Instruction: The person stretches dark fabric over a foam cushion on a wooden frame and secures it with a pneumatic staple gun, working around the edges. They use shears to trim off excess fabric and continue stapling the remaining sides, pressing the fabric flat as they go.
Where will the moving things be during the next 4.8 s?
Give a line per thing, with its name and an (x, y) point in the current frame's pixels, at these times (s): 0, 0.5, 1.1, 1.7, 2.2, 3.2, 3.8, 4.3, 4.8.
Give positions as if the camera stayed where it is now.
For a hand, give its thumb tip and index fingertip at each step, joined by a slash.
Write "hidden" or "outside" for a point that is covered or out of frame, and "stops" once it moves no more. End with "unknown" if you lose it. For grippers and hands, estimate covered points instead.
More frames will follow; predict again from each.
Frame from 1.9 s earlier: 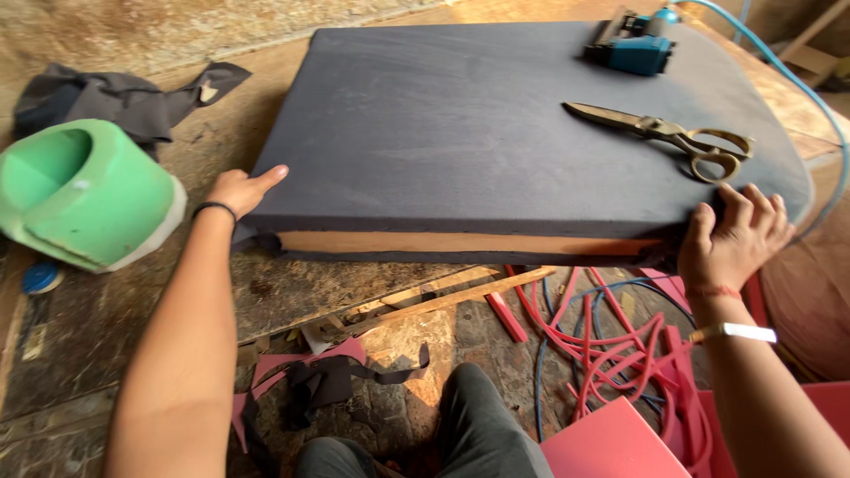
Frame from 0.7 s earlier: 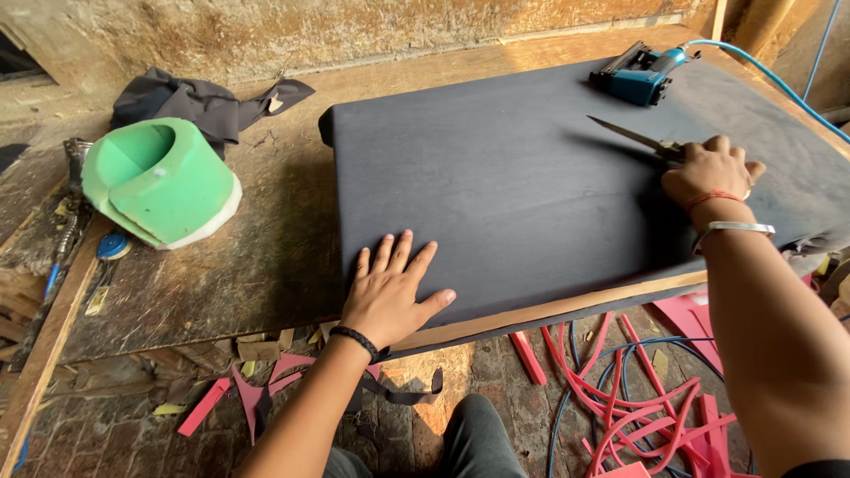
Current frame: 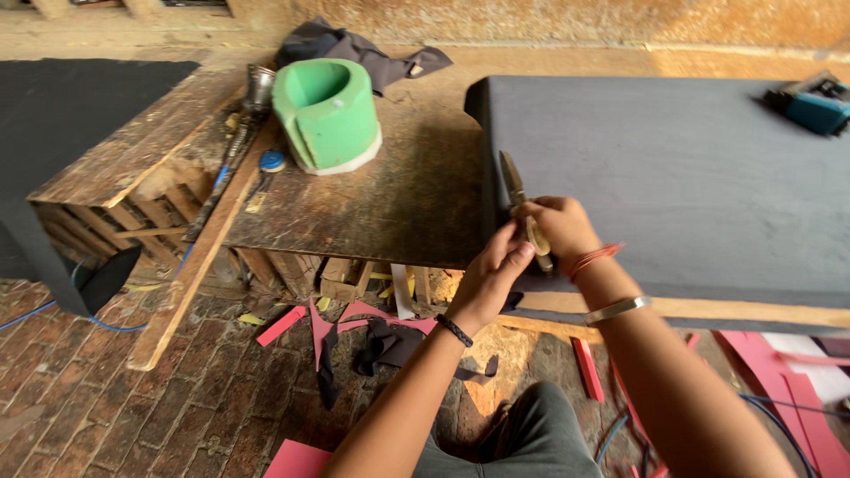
dark fabric-covered cushion on wooden frame: (730, 186) (730, 186) (730, 186) (730, 186) (730, 186) (719, 184) (708, 169) (709, 197) (670, 225)
brass-handled shears: (523, 212) (362, 222) (337, 220) stops
blue pneumatic staple gun: (813, 104) (813, 104) (813, 104) (835, 101) (744, 157) (639, 213) (719, 230) (705, 184) (656, 214)
left hand: (529, 243)/(521, 216) (379, 241)/(384, 243) (516, 241)/(518, 211) (637, 211)/(629, 173) (618, 186)/(606, 154) (538, 107)/(508, 84) (473, 135)/(441, 125) (509, 261)/(477, 244) (470, 303)/(463, 305)
right hand: (522, 207)/(518, 211) (511, 239)/(521, 215) (688, 222)/(679, 209) (813, 144)/(810, 95) (687, 201)/(696, 158) (546, 273)/(605, 219) (679, 306)/(694, 239) (652, 214)/(682, 166) (615, 244)/(666, 201)

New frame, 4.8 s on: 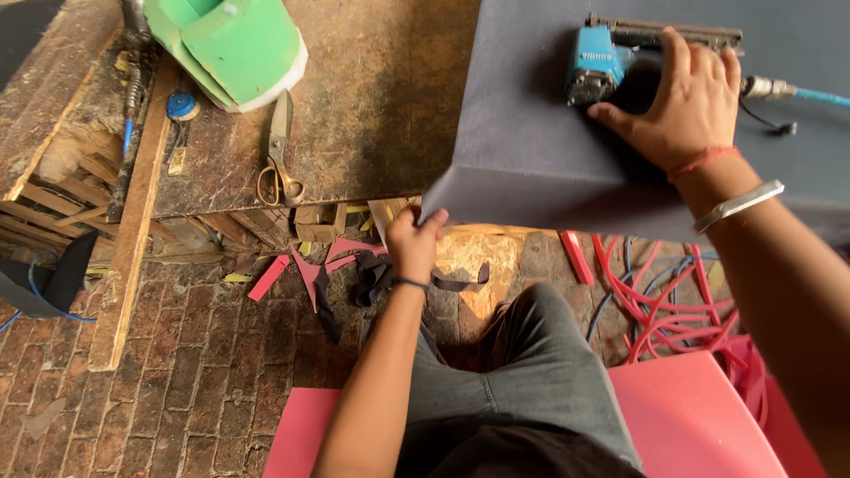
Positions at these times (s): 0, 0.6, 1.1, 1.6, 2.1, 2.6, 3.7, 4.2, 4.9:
dark fabric-covered cushion on wooden frame: (651, 73) (651, 73) (651, 73) (651, 73) outside (662, 1) (592, 71) stops
blue pneumatic staple gun: (640, 64) (570, 238) (518, 255) (509, 260) (684, 212) (667, 210) (839, 261) outside (776, 299)
left hand: (446, 214)/(439, 217) (456, 181)/(448, 184) (459, 180)/(449, 182) (452, 183)/(440, 181) (464, 113)/(464, 104) (473, 109)/(484, 108) (568, 144)/(559, 93) (769, 191)/(790, 155) (733, 182)/(739, 158)
right hand: (593, 113)/(650, 47) (582, 273)/(583, 208) (531, 279)/(529, 226) (516, 274)/(512, 229) (656, 242)/(679, 180) (636, 249)/(653, 232) (715, 253)/(721, 256) (736, 216)/(771, 212) (684, 278)/(688, 274)

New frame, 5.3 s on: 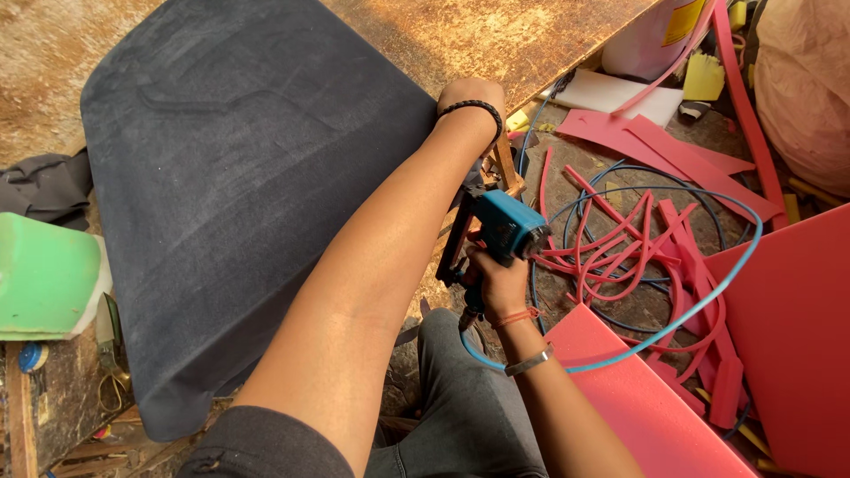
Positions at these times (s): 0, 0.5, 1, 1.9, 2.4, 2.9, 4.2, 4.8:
blue pneumatic staple gun: (494, 242) (473, 249) (468, 253) (427, 279) (408, 292) (376, 312) (330, 352) (343, 344)
left hand: (482, 141)/(477, 124) (405, 208)/(389, 132) (403, 216)/(401, 127) (347, 256)/(330, 184) (299, 296)/(259, 223) (281, 309)/(245, 238) (230, 344)/(192, 294) (195, 358)/(178, 313)
right hand: (473, 249)/(479, 241) (449, 264)/(452, 244) (449, 269)/(449, 252) (411, 304)/(419, 291) (396, 323)/(409, 309) (380, 336)/(377, 306) (351, 369)/(326, 334) (360, 362)/(344, 328)

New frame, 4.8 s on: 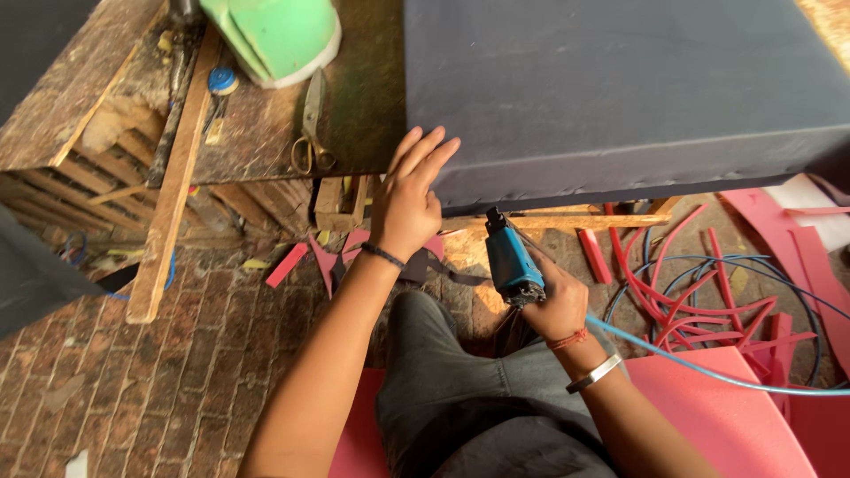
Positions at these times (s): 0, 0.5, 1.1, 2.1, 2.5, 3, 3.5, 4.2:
dark fabric-covered cushion on wooden frame: (611, 66) (611, 66) outside (647, 35) (647, 35) (647, 35) (647, 35) (536, 29)
blue pneumatic staple gun: (518, 262) (753, 237) (740, 195) (720, 210) (699, 235) (700, 211) (688, 228) (706, 207)
left hand: (421, 190)/(455, 141) (526, 188)/(512, 137) (447, 147)/(439, 121) (658, 163)/(708, 113) (645, 149)/(695, 105) (646, 147)/(698, 96) (648, 141)/(697, 93) (351, 101)/(329, 81)
right hand: (520, 286)/(532, 249) (715, 227)/(724, 235) (693, 200)/(713, 189) (693, 202)/(740, 189) (699, 234)/(664, 219) (704, 210)/(671, 197) (688, 221)/(661, 216) (664, 228)/(680, 216)

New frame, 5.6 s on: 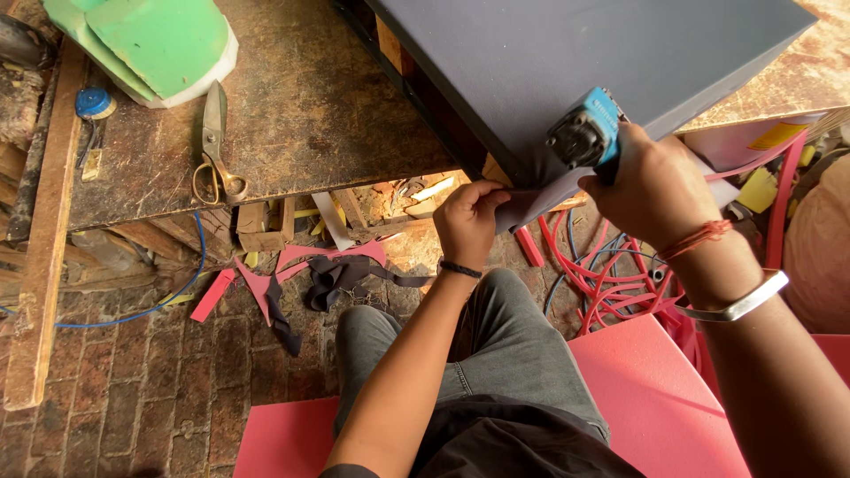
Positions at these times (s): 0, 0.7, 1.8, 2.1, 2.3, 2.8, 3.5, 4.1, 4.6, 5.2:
blue pneumatic staple gun: (598, 137) (605, 128) (543, 266) (566, 281) (610, 287) (603, 276) (513, 273) (492, 246) (492, 256) (498, 270)
left hand: (497, 193)/(497, 187) (538, 207)/(526, 227) (531, 203)/(530, 213) (524, 208)/(523, 221) (536, 228)/(508, 213) (517, 221)/(502, 206) (487, 183)/(479, 178) (486, 175)/(489, 172) (490, 174)/(488, 169) (485, 172)/(474, 149)
right hand: (583, 182)/(620, 150) (588, 174)/(614, 138) (544, 299)/(557, 245) (560, 323)/(582, 255) (591, 320)/(611, 281) (573, 306)/(591, 288) (514, 315)/(519, 244) (489, 281)/(512, 242) (490, 288)/(508, 244) (494, 306)/(515, 261)

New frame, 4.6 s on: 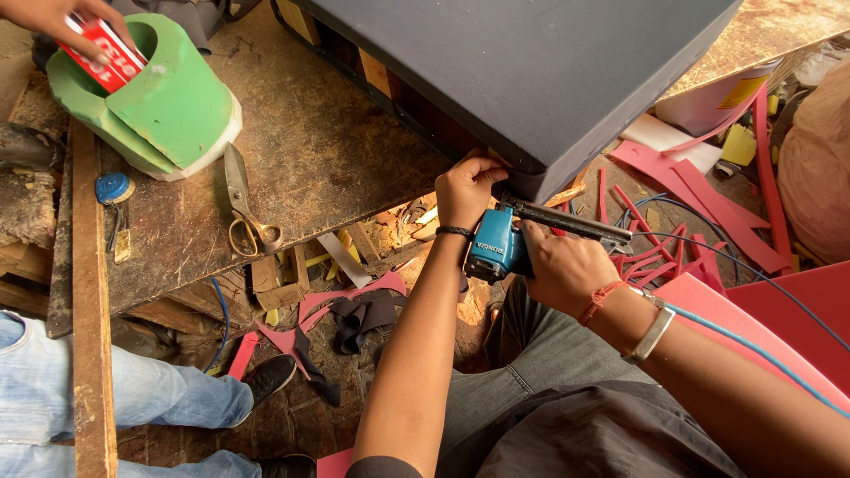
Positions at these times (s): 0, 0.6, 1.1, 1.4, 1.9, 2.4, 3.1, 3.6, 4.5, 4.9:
dark fabric-covered cushion on wooden frame: (511, 53) (511, 53) (511, 53) (511, 53) (511, 53) (511, 53) outside (451, 29) (422, 41) (452, 28)
blue pneumatic staple gun: (525, 242) (535, 255) (512, 230) (508, 224) (601, 200) (565, 21) (567, 23) (603, 20) (529, 3) outside
left hand: (503, 167)/(499, 163) (496, 167)/(481, 148) (460, 178)/(477, 148) (461, 186)/(476, 147) (460, 188)/(476, 152) (571, 178)/(575, 130) (438, 35)/(421, 51) (519, 149)/(472, 120) (422, 126)/(423, 90) (456, 130)/(452, 95)
right hand: (531, 273)/(537, 227) (537, 290)/(546, 242) (520, 270)/(521, 209) (512, 261)/(519, 217) (581, 249)/(576, 211) (545, 70)/(540, 3) (536, 91)/(541, 14) (606, 83)/(590, 10) (511, 51)/outside (524, 128)/(508, 81)

